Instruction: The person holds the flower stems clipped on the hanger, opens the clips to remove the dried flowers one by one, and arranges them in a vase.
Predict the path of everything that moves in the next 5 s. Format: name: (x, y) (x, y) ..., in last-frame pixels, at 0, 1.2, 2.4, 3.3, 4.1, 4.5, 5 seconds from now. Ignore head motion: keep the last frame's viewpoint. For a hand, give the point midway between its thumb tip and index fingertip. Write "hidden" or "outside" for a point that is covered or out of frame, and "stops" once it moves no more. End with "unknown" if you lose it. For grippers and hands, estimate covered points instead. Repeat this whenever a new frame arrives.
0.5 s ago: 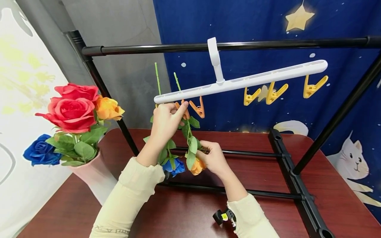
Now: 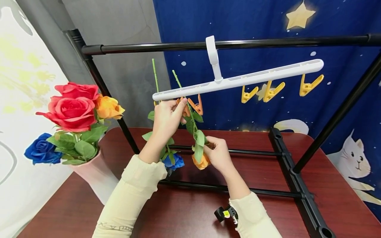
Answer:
yellow-orange rose with leafy stem: (196, 134) (222, 144) (207, 171) (208, 177) (205, 176) (202, 175) (188, 166)
left hand: (183, 107) (187, 130) (200, 168) (200, 179) (196, 178) (186, 178) (169, 169)
right hand: (195, 145) (228, 156) (215, 173) (214, 177) (213, 172) (219, 159) (220, 153)

